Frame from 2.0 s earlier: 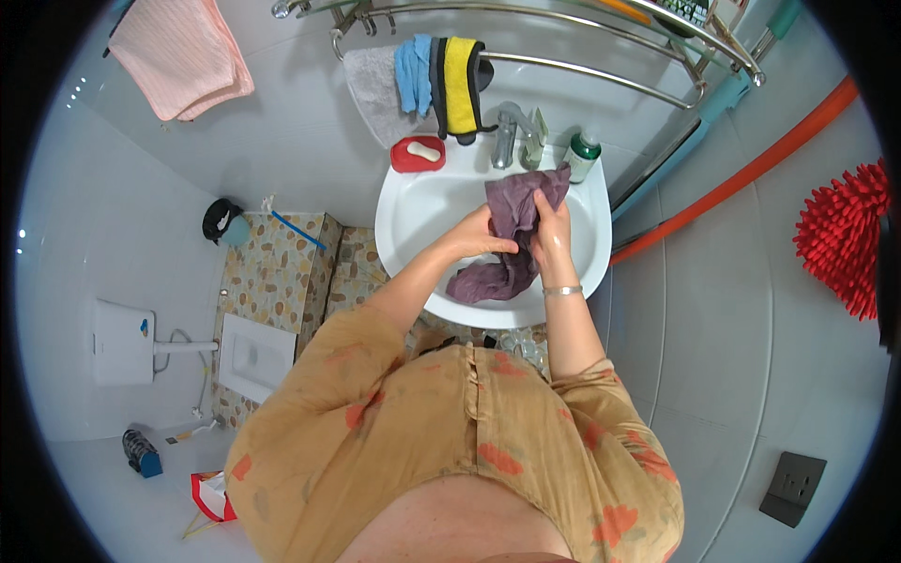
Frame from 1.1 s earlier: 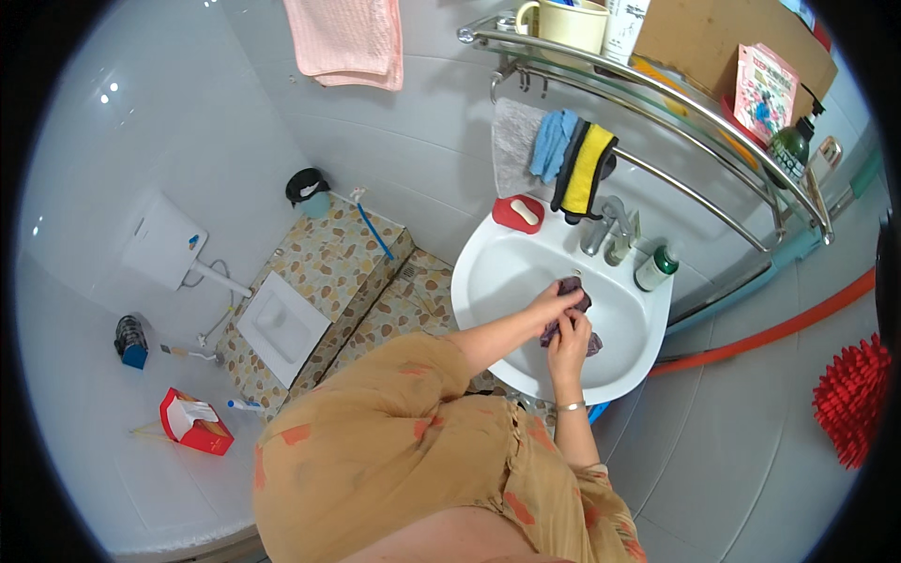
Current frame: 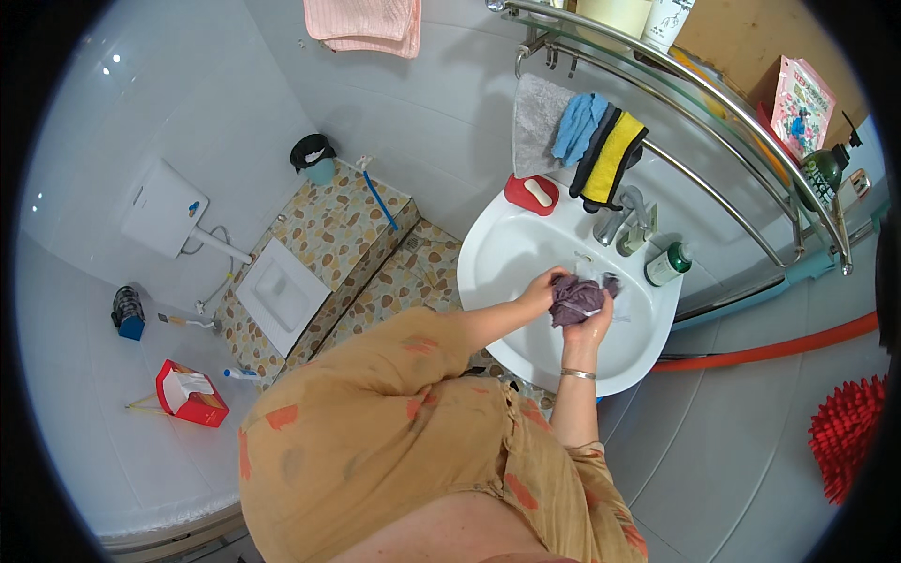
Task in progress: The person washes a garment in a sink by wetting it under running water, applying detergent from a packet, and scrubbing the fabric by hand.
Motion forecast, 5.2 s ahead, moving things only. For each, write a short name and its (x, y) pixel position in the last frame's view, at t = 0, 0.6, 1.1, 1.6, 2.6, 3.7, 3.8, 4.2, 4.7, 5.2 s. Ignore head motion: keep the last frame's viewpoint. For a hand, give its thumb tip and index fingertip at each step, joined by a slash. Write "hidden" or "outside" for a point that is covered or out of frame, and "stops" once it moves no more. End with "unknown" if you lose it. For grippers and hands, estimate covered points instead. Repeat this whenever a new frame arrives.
purple garment with white lining: (577, 298) (589, 315) (587, 310) (574, 291) (594, 292) (583, 301) (572, 299) (570, 293) (581, 296) (565, 298)
left hand: (569, 284)/(573, 275) (570, 334)/(575, 278) (567, 268)/(574, 273) (608, 327)/(610, 321) (586, 284)/(598, 264) (569, 323)/(577, 319) (574, 308)/(570, 305) (581, 271)/(582, 277) (594, 284)/(596, 275) (594, 253)/(591, 254)
right hand: (606, 287)/(593, 277) (611, 294)/(589, 282) (598, 307)/(606, 297) (603, 306)/(588, 295) (602, 283)/(591, 266) (603, 297)/(587, 286) (586, 291)/(575, 285) (602, 272)/(588, 273) (611, 270)/(600, 272) (614, 265)/(593, 274)

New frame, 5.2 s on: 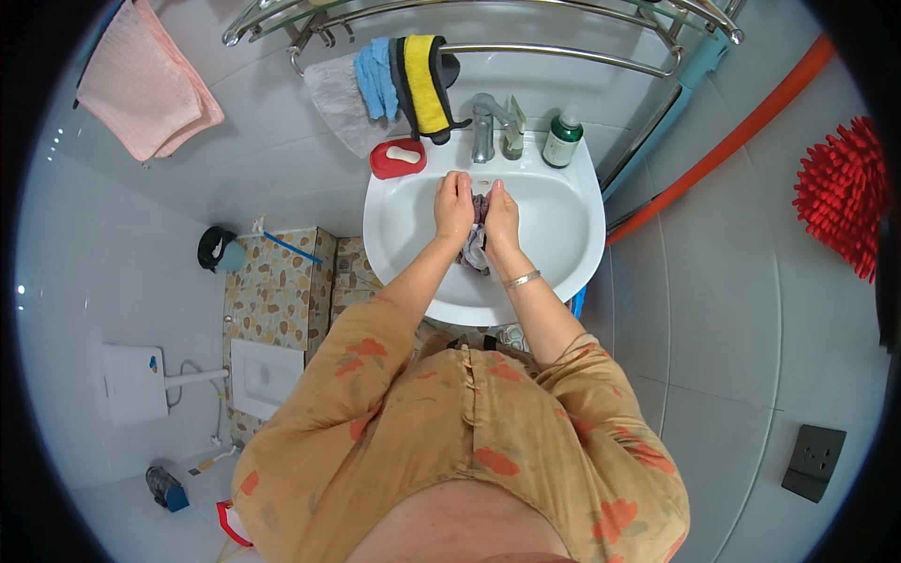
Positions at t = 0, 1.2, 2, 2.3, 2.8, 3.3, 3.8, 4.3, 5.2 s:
purple garment with white lining: (477, 232) (504, 221) (499, 213) (485, 231) (484, 202) (519, 214) (498, 212) (503, 207) (496, 216)
left hand: (476, 176)/(475, 178) (487, 190)/(484, 188) (452, 191)/(469, 204) (445, 173)/(470, 179) (513, 229)/(497, 232) (507, 211)/(497, 223) (468, 201)/(466, 190) (503, 226)/(489, 224) (495, 185)/(493, 209)
right hand: (503, 174)/(489, 195) (494, 200)/(476, 199) (499, 189)/(486, 196) (474, 223)/(476, 226) (513, 221)/(486, 239) (504, 218)/(493, 217) (537, 216)/(506, 210) (502, 209)/(487, 209) (509, 210)/(493, 203)

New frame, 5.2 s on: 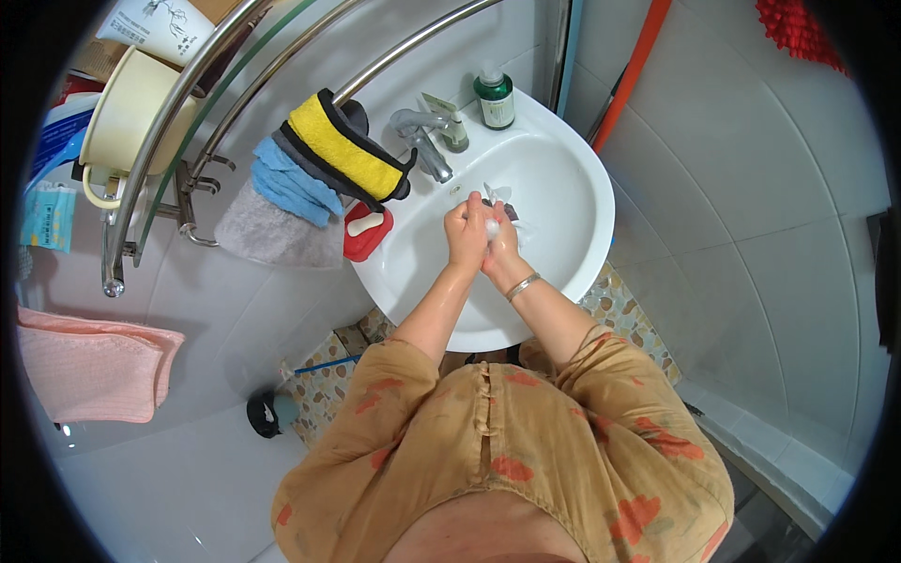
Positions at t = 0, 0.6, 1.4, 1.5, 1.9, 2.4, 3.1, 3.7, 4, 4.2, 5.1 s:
purple garment with white lining: (494, 215) (476, 238) (500, 203) (511, 202) (489, 196) (493, 232) (477, 241) (497, 230) (500, 240) (501, 259) (493, 229)
left hand: (474, 190)/(488, 211) (437, 192)/(458, 190) (503, 222)/(495, 233) (516, 229)/(507, 238) (511, 207)/(513, 221) (450, 211)/(470, 207) (444, 209)/(432, 208) (499, 197)/(491, 196) (465, 212)/(495, 171) (497, 239)/(493, 224) (472, 202)/(480, 185)
right hand: (498, 199)/(480, 204) (477, 251)/(494, 243) (492, 209)/(479, 221) (500, 214)/(485, 220) (510, 199)/(486, 203) (486, 206)/(477, 232) (495, 218)/(483, 216) (488, 256)/(489, 207) (510, 255)/(481, 258) (515, 258)/(479, 267) (492, 253)/(486, 245)

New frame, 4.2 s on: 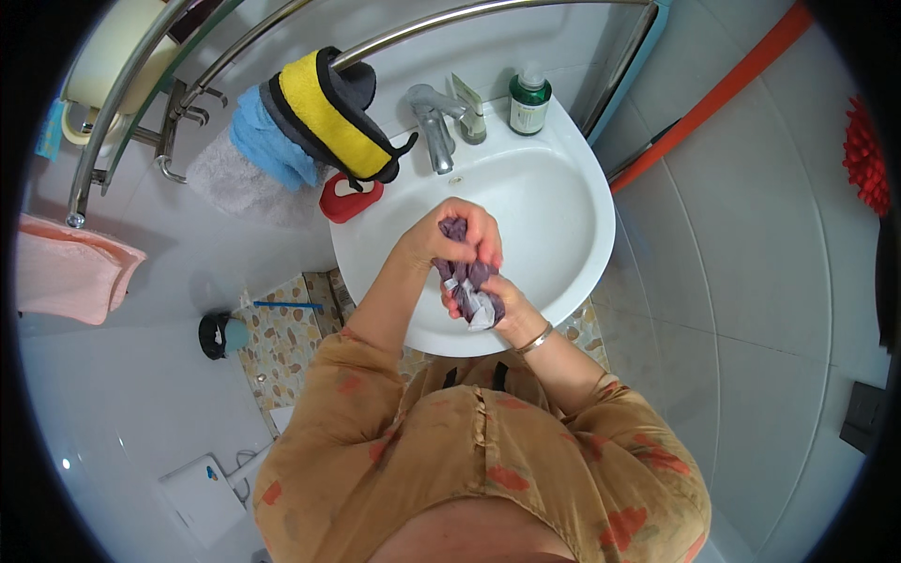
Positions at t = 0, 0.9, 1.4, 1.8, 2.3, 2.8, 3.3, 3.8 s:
purple garment with white lining: (467, 274) (476, 236) (464, 258) (466, 244) (440, 264) (472, 205) (502, 211) (472, 254)
left hand: (468, 255)/(471, 237) (460, 203)/(477, 187) (466, 197)/(464, 223) (455, 193)/(457, 217) (400, 238)/(426, 229) (361, 233)/(388, 217) (445, 256)/(447, 229) (462, 214)/(469, 229)
right hand: (484, 277)/(446, 272) (467, 259)/(465, 248) (448, 272)/(446, 267) (449, 261)/(458, 252) (442, 264)/(456, 236) (562, 166)/(550, 164) (564, 148)/(539, 141) (479, 227)/(473, 207)

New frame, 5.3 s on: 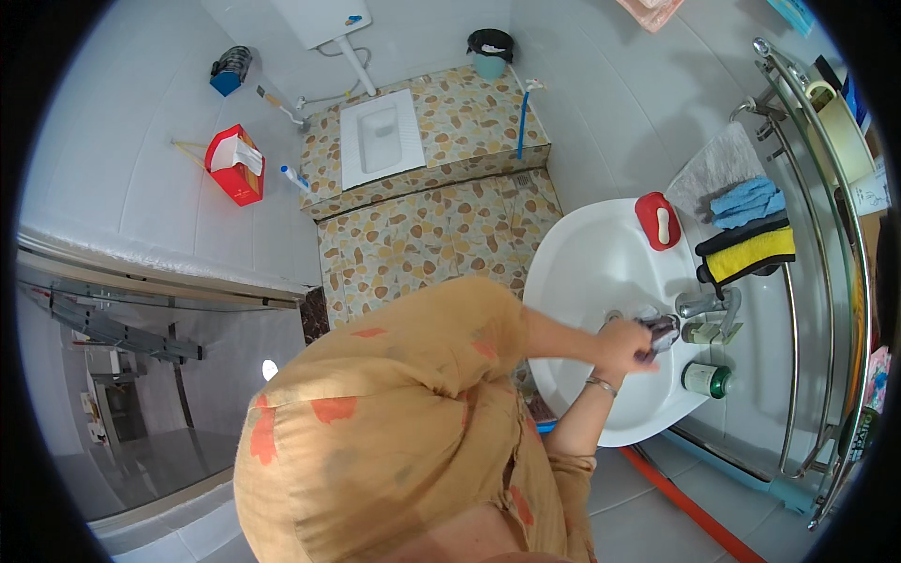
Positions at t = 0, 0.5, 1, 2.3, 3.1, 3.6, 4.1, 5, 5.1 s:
purple garment with white lining: (657, 335) (639, 343) (611, 314) (622, 320) (636, 317) (636, 342) (636, 328) stops
left hand: (650, 351)/(635, 340) (610, 326)/(615, 323) (621, 349)/(629, 344) (649, 306)/(652, 293) (662, 311)/(657, 307) (636, 340)/(625, 332) (643, 296)/(654, 289) (643, 317)/(657, 315) (645, 321)/(658, 322)
right hand: (648, 327)/(642, 312) (661, 350)/(659, 334) (642, 345)/(621, 312) (715, 337)/(695, 332) (641, 343)/(608, 309) (641, 329)/(640, 319) (640, 333)/(634, 327) (649, 326)/(651, 312) (648, 322)/(652, 308)

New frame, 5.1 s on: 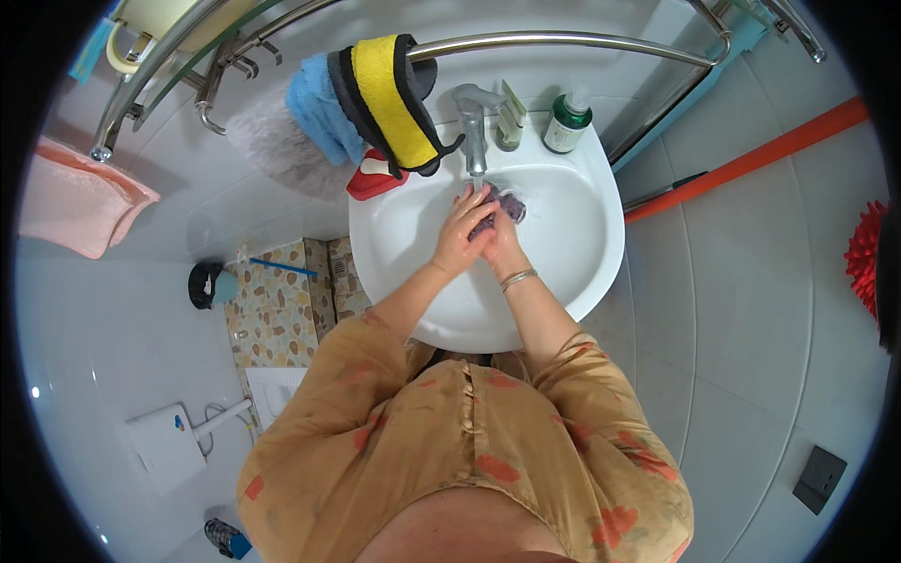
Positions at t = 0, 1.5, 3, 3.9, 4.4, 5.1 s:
purple garment with white lining: (496, 211) (497, 211) (485, 222) (498, 212) (494, 202) (460, 222)
left hand: (485, 211)/(489, 195) (484, 188)/(479, 196) (445, 189)/(461, 198) (498, 214)/(494, 207) (443, 186)/(454, 193) (451, 195)/(466, 194)
right hand: (490, 193)/(474, 187) (486, 198)/(477, 199) (473, 206)/(463, 207) (514, 185)/(504, 182) (541, 174)/(540, 176) (477, 202)/(466, 204)

